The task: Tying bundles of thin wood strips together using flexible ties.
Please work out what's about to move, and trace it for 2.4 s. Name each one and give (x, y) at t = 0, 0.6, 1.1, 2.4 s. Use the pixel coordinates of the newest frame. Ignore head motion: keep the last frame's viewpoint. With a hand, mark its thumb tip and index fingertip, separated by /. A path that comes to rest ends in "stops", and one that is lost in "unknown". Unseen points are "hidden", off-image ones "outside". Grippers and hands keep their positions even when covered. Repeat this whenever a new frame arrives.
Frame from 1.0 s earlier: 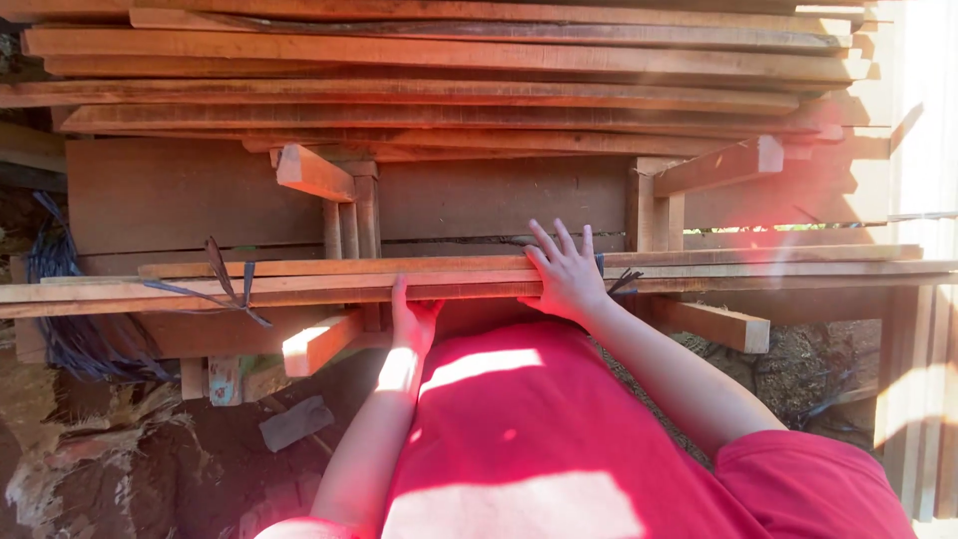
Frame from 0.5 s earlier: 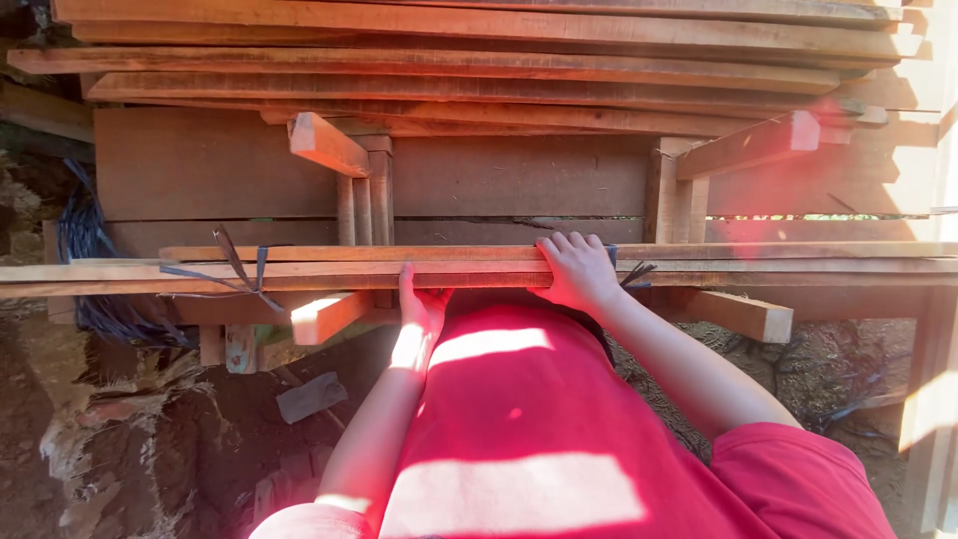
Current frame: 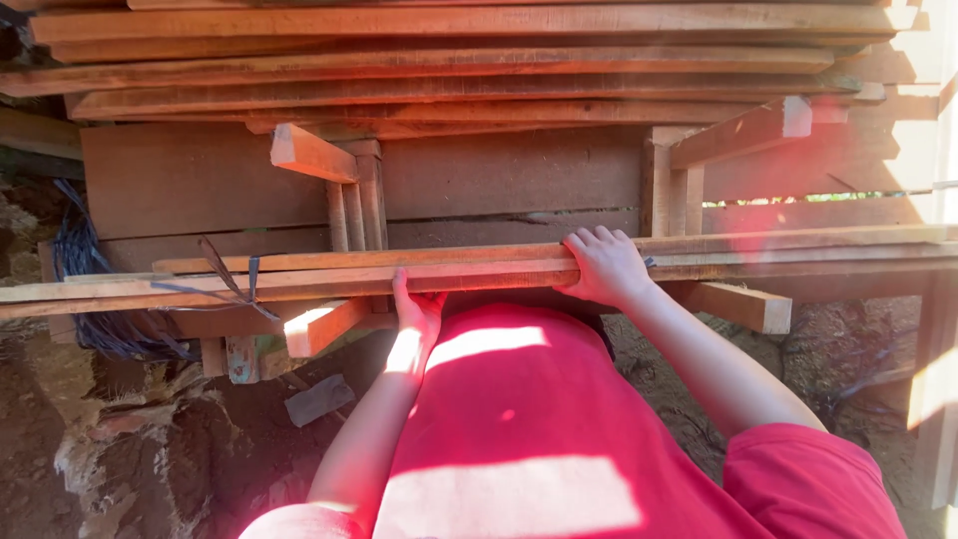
tied bundle of thin wood strips: (485, 269) (484, 261) (472, 226) (467, 221)
left hand: (398, 266)/(412, 268) (387, 264)/(406, 274) (406, 226)/(415, 247) (352, 225)/(369, 234)
right hand: (562, 288)/(572, 245) (544, 276)/(554, 223) (531, 216)/(545, 203) (578, 211)/(593, 195)

